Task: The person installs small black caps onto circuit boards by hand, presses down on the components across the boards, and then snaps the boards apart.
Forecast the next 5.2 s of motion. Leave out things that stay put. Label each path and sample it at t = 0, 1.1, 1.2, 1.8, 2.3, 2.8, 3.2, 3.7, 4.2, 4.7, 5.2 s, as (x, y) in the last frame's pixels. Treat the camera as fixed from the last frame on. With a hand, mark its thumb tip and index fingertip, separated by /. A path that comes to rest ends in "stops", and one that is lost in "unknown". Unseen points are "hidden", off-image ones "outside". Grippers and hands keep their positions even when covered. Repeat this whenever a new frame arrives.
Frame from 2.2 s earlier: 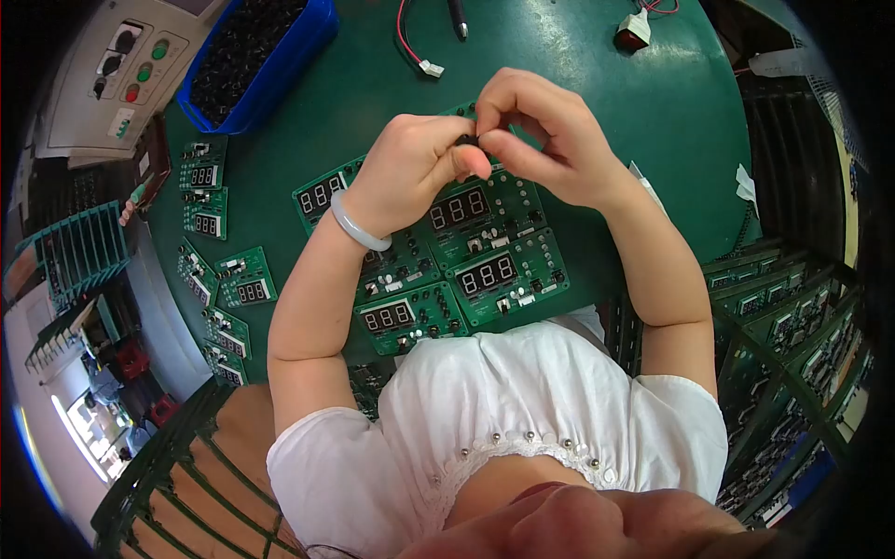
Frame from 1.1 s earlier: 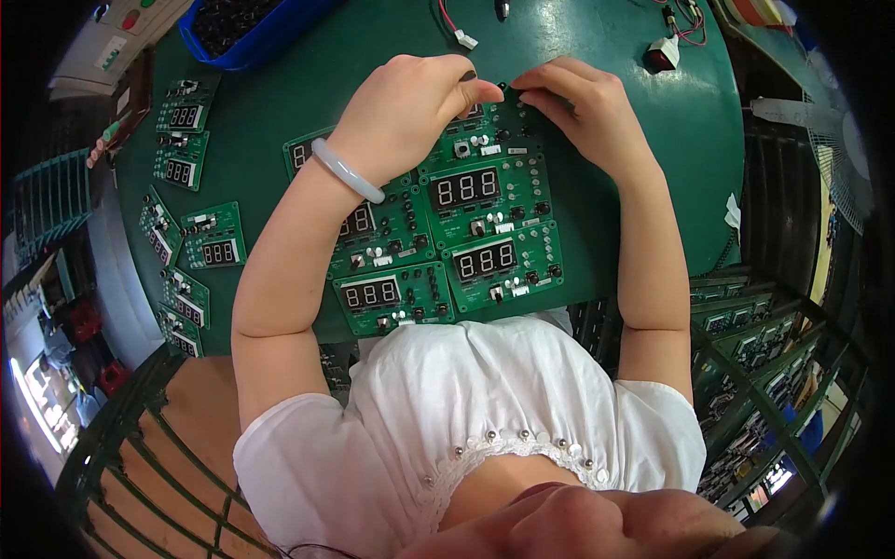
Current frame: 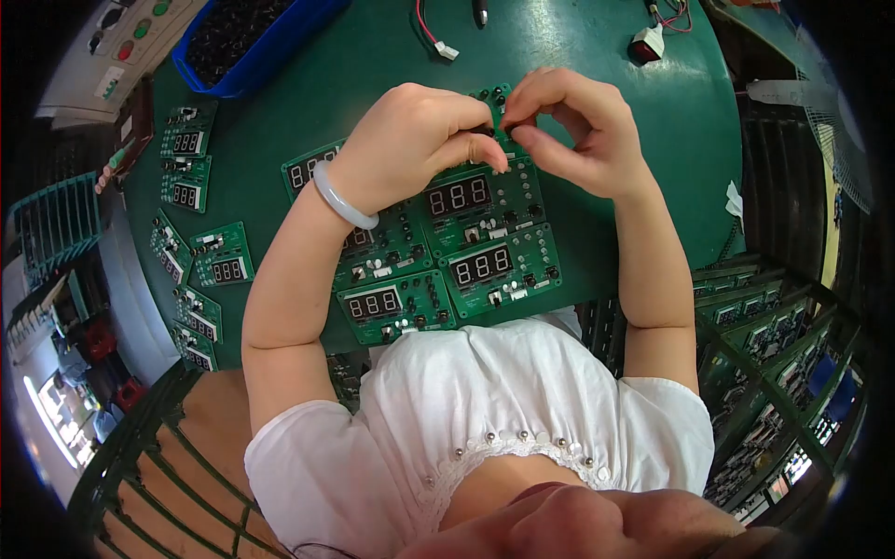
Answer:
small black cap: hidden hidden hidden hidden (498, 117) (513, 93) (509, 94) (504, 96) (499, 98) (484, 100) (492, 80)
left hand: (490, 149)/(477, 143) (446, 67)/(437, 78) (446, 71)/(440, 78) (480, 135)/(440, 120) (468, 71)/(442, 142) (452, 80)/(513, 105) (463, 84)/(510, 101) (469, 91)/(507, 100) (467, 88)/(505, 101) (467, 87)/(510, 99) (475, 88)/(517, 97)
right hand: (522, 131)/(516, 117) (501, 122)/(487, 110) (499, 120)/(487, 109) (495, 115)/(497, 105) (505, 126)/(503, 108) (516, 102)/(514, 84) (520, 109)/(512, 96) (512, 121)/(495, 102) (514, 104)/(505, 91) (503, 106)/(495, 92) (507, 87)/(502, 74)

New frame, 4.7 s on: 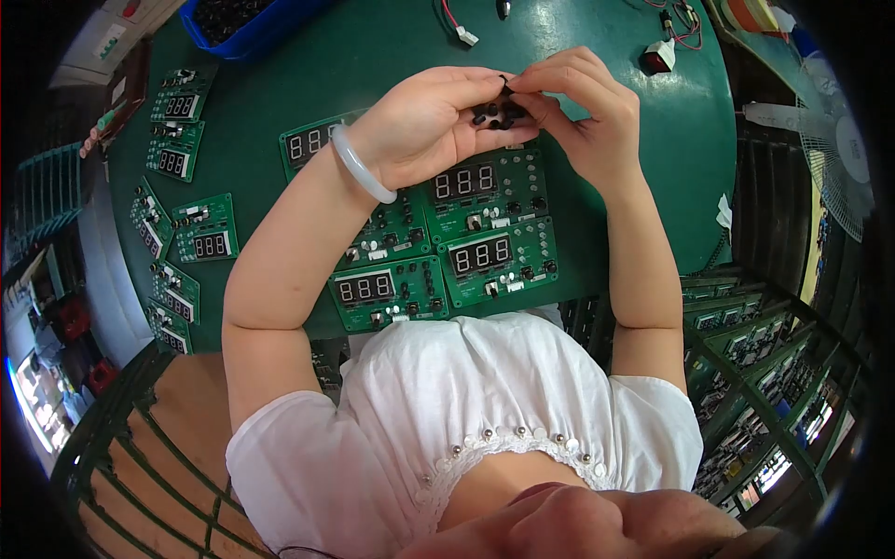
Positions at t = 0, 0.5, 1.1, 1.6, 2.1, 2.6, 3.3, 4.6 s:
handful of small black caps: (496, 113) (500, 116) (499, 114) (446, 61) (448, 62) (448, 63) (440, 85) (504, 226)
small black cap: (508, 87) (519, 69) (517, 71) (520, 97) hidden hidden hidden hidden
left hand: (493, 72)/(532, 89) (501, 74)/(540, 89) (500, 71)/(540, 89) (438, 21)/(481, 30) (441, 22)/(485, 31) (442, 25)/(485, 31) (433, 39)/(478, 44) (487, 214)/(525, 187)
right hand: (524, 95)/(522, 80) (531, 78)/(530, 64) (527, 80)/(525, 63) (533, 102)/(535, 89) (536, 101)/(535, 91) (532, 117)/(526, 108) (552, 161)/(556, 144) (531, 213)/(527, 201)

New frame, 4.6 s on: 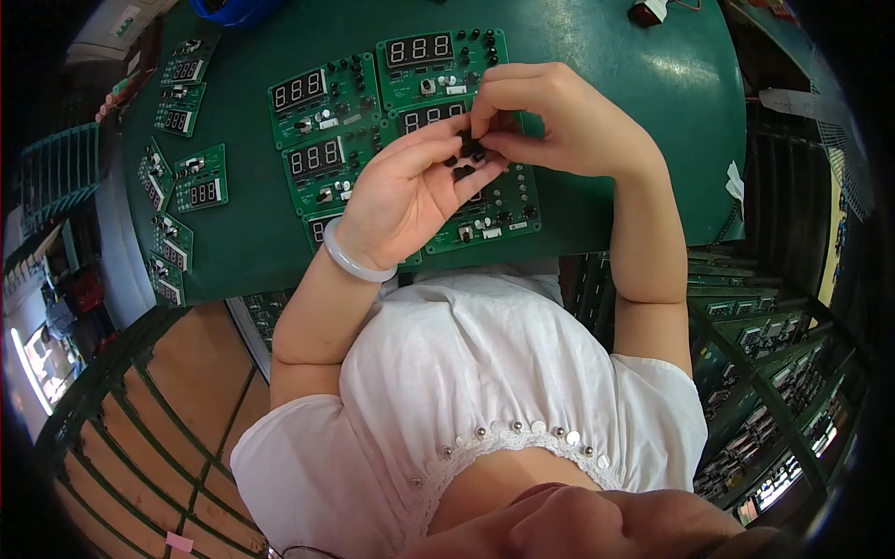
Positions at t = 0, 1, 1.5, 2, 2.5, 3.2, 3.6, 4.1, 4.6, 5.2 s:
handful of small black caps: (466, 154) (456, 148) (461, 144) (464, 143) (465, 144) (413, 149) (346, 177) (346, 172) (351, 174) (396, 174)
small black cap: hidden hidden hidden (463, 113) (463, 120) (497, 86) (485, 97) hidden hidden hidden
left hand: (446, 140)/(488, 115) (439, 118)/(480, 113) (438, 114)/(467, 107) (445, 117)/(460, 121) (449, 118)/(461, 118) (391, 121)/(419, 119) (317, 155)/(343, 150) (317, 151)/(345, 147) (324, 153)/(348, 149) (369, 150)/(402, 144)
right hand: (497, 142)/(488, 126) (499, 135)/(486, 122) (485, 123)/(479, 109) (483, 119)/(473, 97) (481, 126)/(471, 101) (518, 94)/(510, 74) (500, 101)/(493, 87) (501, 109)/(490, 101) (484, 96)/(478, 89) (488, 119)/(483, 110)

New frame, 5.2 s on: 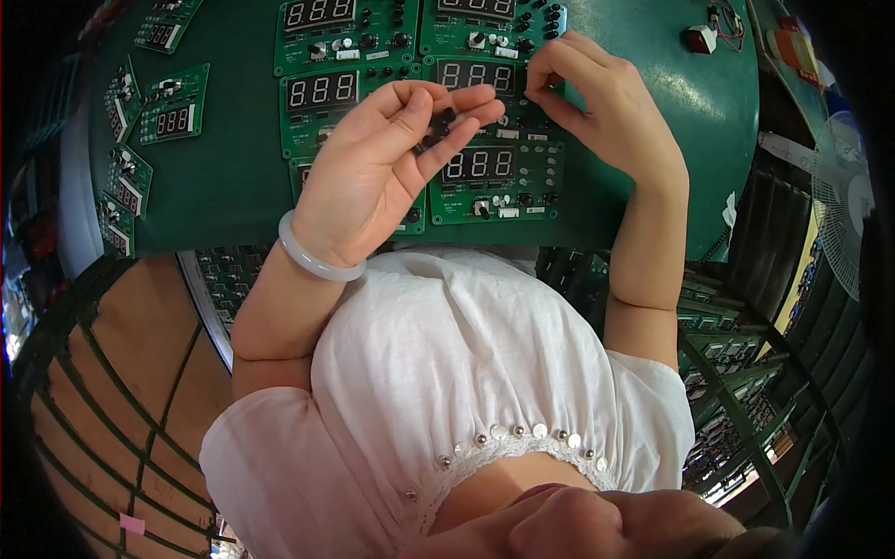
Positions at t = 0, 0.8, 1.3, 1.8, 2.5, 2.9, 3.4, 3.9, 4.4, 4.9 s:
handful of small black caps: (436, 126) (483, 131) (492, 138) (497, 148) hidden hidden hidden hidden hidden hidden
left hand: (411, 89)/(452, 93) (460, 131)/(494, 85) (482, 122)/(508, 86) (487, 117)/(521, 94) (461, 82)/(496, 85) (518, 102)/(511, 79) (524, 110)/(532, 94) (525, 112)/(538, 101) (500, 50)/(513, 45) (587, 51)/(574, 35)
right hand: (543, 93)/(545, 82) (527, 126)/(523, 114) (517, 129)/(521, 110) (524, 132)/(528, 116) (592, 98)/(583, 80) (592, 104)/(591, 91) (600, 98)/(598, 83) (596, 116)/(584, 103) (580, 99)/(572, 80) (595, 80)/(598, 64)

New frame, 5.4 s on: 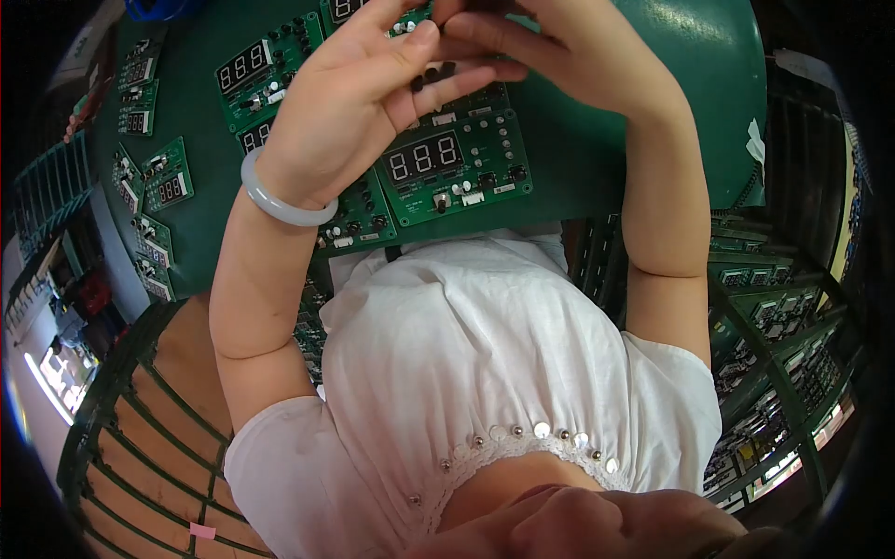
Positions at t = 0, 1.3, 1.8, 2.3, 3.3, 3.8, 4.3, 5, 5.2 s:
handful of small black caps: hidden (268, 238) (413, 155) hidden hidden hidden hidden hidden hidden
left hand: (426, 2)/outside (237, 224)/(263, 212) (386, 160)/(437, 123) (459, 143)/(487, 112) (451, 121)/(458, 104) (331, 154)/(336, 135) (275, 267)/(263, 258) (414, 303)/(418, 267) (438, 303)/(447, 266)
right hand: (463, 38)/(458, 13) (468, 77)/(469, 52) (471, 158)/(461, 142) (489, 163)/(483, 150) (516, 132)/(508, 121) (529, 139)/(506, 126) (547, 200)/(535, 188) (495, 314)/(490, 289) (500, 327)/(493, 305)

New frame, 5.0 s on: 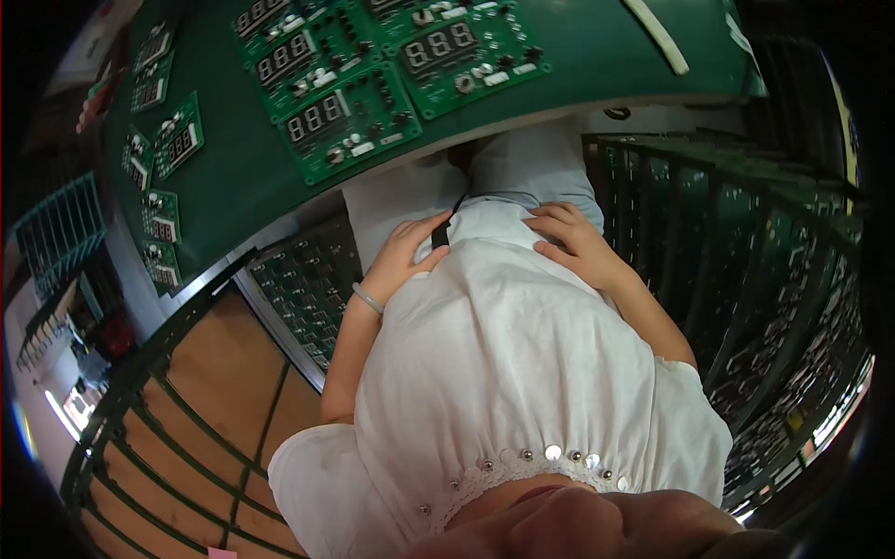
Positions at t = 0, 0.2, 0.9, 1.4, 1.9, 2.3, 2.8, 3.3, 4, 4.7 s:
left hand: (447, 253)/(447, 213) (473, 252)/(477, 211) (515, 269)/(525, 239) (496, 270)/(487, 244) (470, 280)/(468, 254) (402, 253)/(408, 238) (155, 54)/(158, 41) (151, 11)/(158, 6) outside unknown
right hand: (539, 251)/(529, 226) (547, 268)/(535, 244) (568, 299)/(564, 275) (536, 259)/(533, 249) (509, 247)/(509, 240) (494, 220)/(484, 207) (564, 15)/(562, 13) (558, 23)/(562, 24) (585, 15)/(582, 21) (602, 11)/(592, 18)

